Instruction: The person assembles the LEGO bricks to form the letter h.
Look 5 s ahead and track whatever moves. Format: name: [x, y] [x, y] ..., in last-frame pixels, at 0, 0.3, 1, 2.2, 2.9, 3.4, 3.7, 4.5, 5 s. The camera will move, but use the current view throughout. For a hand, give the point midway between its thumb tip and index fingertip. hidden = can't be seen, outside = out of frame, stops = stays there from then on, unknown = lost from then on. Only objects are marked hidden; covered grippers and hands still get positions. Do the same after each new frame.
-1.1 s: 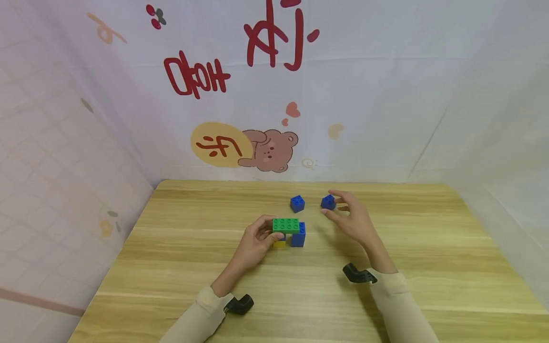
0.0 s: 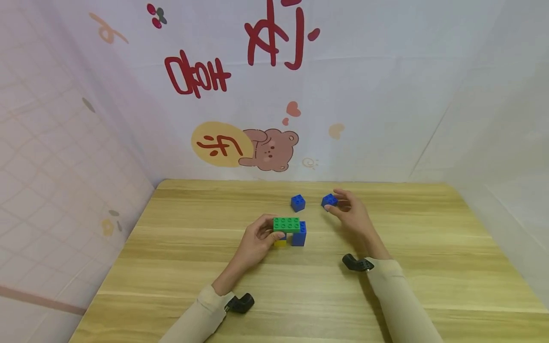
blue square LEGO brick: [329, 201] [329, 200] [330, 201] [327, 203] [322, 203] [316, 202] [313, 202] [307, 203] [303, 203]
right hand: [331, 199] [330, 200] [329, 201] [327, 202] [321, 203] [315, 203] [311, 203] [303, 205] [300, 204]

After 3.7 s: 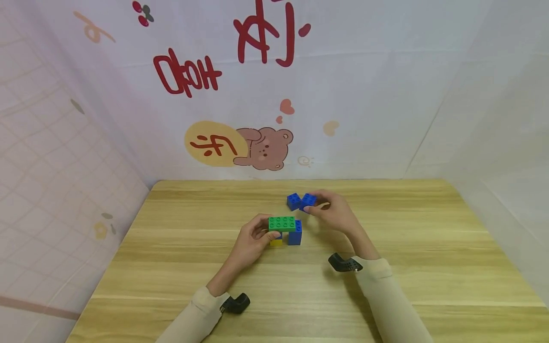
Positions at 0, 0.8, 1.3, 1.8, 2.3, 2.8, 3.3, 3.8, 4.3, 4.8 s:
blue square LEGO brick: [308, 201] [301, 202] [297, 202] [292, 203] [285, 208] [279, 210] [276, 214] stops
right hand: [306, 203] [298, 204] [294, 203] [290, 204] [282, 208] [276, 211] [273, 217] stops

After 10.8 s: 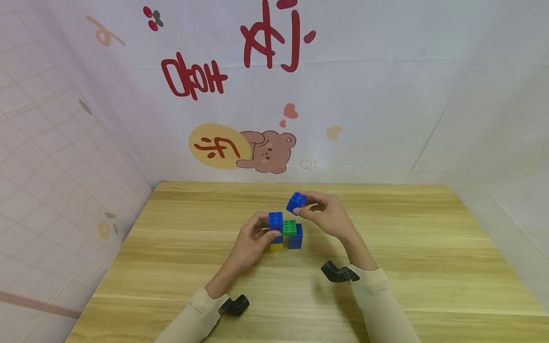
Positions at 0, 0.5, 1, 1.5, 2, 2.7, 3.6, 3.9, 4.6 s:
blue square LEGO brick: [296, 202] [293, 202] [289, 203] [284, 206] [277, 209] stops
right hand: [295, 203] [292, 203] [288, 204] [282, 207] [276, 209] [273, 211] [274, 214] [274, 213] [289, 227]

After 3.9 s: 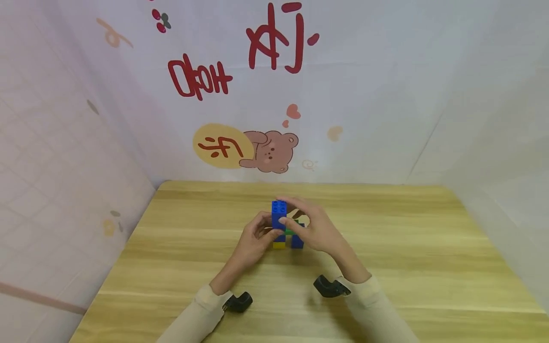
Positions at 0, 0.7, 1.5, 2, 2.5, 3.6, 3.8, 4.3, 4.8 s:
blue square LEGO brick: [278, 225] [279, 226] [282, 225] [287, 218] [289, 215] [289, 217] [289, 219] stops
blue square LEGO brick: [279, 210] [279, 210] [282, 209] [287, 201] [289, 198] [290, 205] [290, 206] [289, 210] [289, 211]
left hand: [280, 226] [277, 227] [277, 231] [282, 227] [283, 229] [285, 236] [285, 237] [285, 240] [281, 236]
right hand: [278, 211] [292, 225] [299, 229] [305, 227] [306, 228] [305, 236] stops

